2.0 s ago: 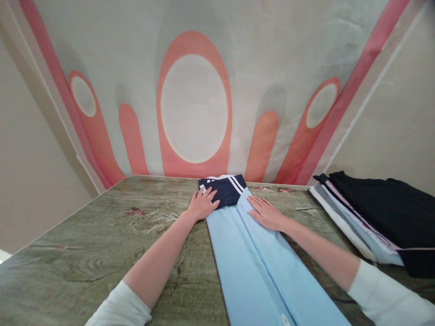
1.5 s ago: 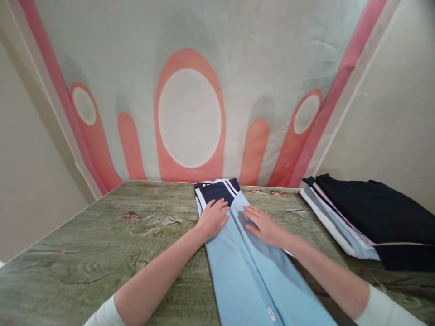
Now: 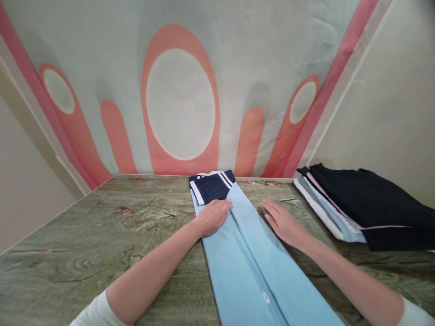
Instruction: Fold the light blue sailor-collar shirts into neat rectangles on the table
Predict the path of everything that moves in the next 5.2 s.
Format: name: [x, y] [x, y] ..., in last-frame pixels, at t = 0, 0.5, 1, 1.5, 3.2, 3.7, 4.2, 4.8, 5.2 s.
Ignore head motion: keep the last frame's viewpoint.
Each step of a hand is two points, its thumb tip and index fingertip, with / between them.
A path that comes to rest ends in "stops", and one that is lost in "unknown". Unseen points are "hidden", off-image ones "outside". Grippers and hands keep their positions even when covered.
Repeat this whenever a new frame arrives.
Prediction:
light blue sailor-collar shirt: [239, 241] [239, 241] [239, 241] [239, 241] [222, 207] stops
left hand: [228, 215]/[234, 210] [230, 217]/[235, 207] [232, 248]/[231, 225] [206, 289]/[226, 272] unknown
right hand: [265, 218]/[259, 205] [275, 246]/[267, 224] [277, 251]/[264, 234] [282, 246]/[265, 242] [239, 205]/[238, 212] [248, 209]/[238, 193] [232, 178]/[232, 178] [233, 182]/[232, 176] [234, 184]/[233, 177]

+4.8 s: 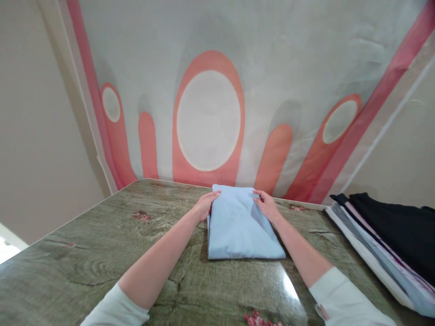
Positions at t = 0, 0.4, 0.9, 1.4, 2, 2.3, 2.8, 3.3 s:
left hand: [221, 195]/[222, 193] [220, 208]/[218, 194] [251, 251]/[250, 231] [239, 225]/[239, 213] [214, 208]/[213, 200] [211, 206]/[213, 199] [210, 205]/[208, 200] [215, 201]/[208, 199]
right hand: [254, 200]/[253, 193] [255, 202]/[254, 194] [249, 193]/[248, 190] [251, 198]/[251, 189] [250, 231]/[251, 216] [250, 236]/[252, 220] [250, 236]/[251, 220] [250, 223]/[249, 213]

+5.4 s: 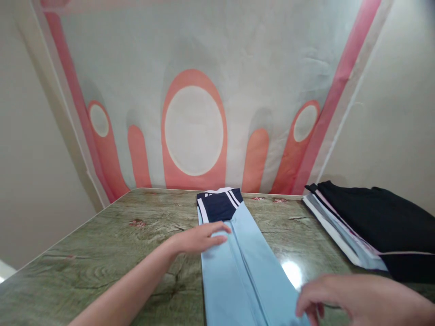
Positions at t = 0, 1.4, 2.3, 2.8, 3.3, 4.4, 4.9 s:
light blue sailor-collar shirt: [237, 254] [233, 248] [234, 247] stops
left hand: [228, 240]/[234, 235] [210, 201]/[206, 196] [217, 193]/[221, 194] [222, 190]/[223, 190] [216, 194]/[213, 188] [236, 187]/[237, 180] [237, 189]/[239, 185]
right hand: outside/[305, 318] [233, 221]/[229, 213] [243, 218]/[241, 211] [246, 213]/[243, 205] [236, 210]/[237, 214] [250, 203]/[248, 203] [248, 205]/[248, 202]

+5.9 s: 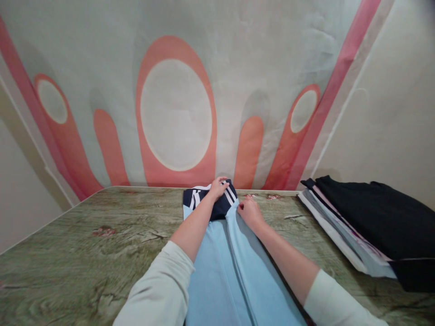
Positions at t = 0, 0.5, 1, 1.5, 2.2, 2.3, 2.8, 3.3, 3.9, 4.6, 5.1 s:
left hand: [228, 184]/[228, 179] [223, 189]/[221, 181] [203, 197]/[205, 190] [201, 197]/[200, 188] [209, 206]/[204, 192] [215, 212]/[209, 197] [227, 232]/[223, 210] unknown
right hand: [241, 207]/[239, 212] [245, 205]/[244, 209] [246, 206]/[244, 208] [235, 206]/[232, 203] [236, 207]/[237, 204] [236, 207]/[238, 205] [248, 195]/[248, 197] [242, 185]/[240, 185] [241, 191]/[239, 183] [243, 212]/[244, 211] [243, 212]/[244, 214]

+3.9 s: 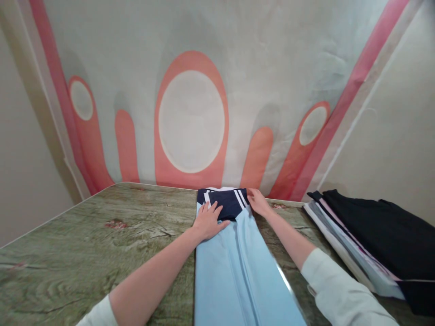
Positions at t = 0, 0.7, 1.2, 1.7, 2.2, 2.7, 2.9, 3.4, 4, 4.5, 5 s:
light blue sailor-collar shirt: [233, 253] [232, 259] [232, 258] [233, 259] [232, 259] [233, 260] [234, 260] [235, 261] [238, 263] [236, 265] [235, 265]
left hand: [229, 222]/[223, 207] [223, 217]/[215, 203] [222, 218]/[227, 211] [223, 218]/[226, 211] [223, 218]/[226, 210] [222, 217]/[226, 210] [222, 217]/[225, 210] [223, 218]/[228, 211] [220, 216]/[218, 213] [221, 219]/[226, 208] [222, 220]/[228, 216]
right hand: [248, 197]/[246, 190] [249, 218]/[249, 217] [249, 218]/[250, 220] [252, 223]/[256, 227] [259, 229]/[261, 232] [264, 240]/[266, 244] [267, 241]/[268, 246] [272, 259]/[276, 260] [280, 250]/[281, 254] [281, 262]/[284, 264] [291, 263]/[289, 266]

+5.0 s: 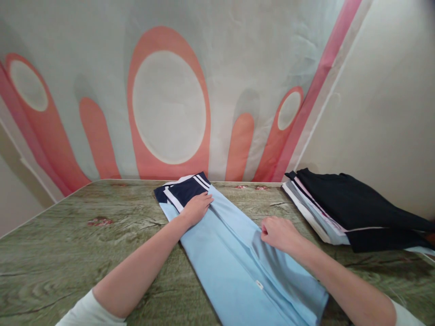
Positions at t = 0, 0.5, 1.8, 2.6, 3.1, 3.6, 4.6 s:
light blue sailor-collar shirt: [224, 243] [224, 243] [227, 242] [229, 242] [228, 242] [224, 240] [211, 232]
left hand: [210, 206]/[215, 202] [217, 210]/[219, 211] [219, 216]/[227, 213] [225, 219]/[229, 210] [218, 212]/[222, 202] [205, 206]/[213, 198] [188, 205]/[193, 194]
right hand: [269, 232]/[268, 235] [279, 244]/[280, 247] [300, 247]/[300, 251] [311, 253]/[309, 256] [287, 268]/[284, 268] [323, 257]/[311, 257] [292, 235]/[285, 233]

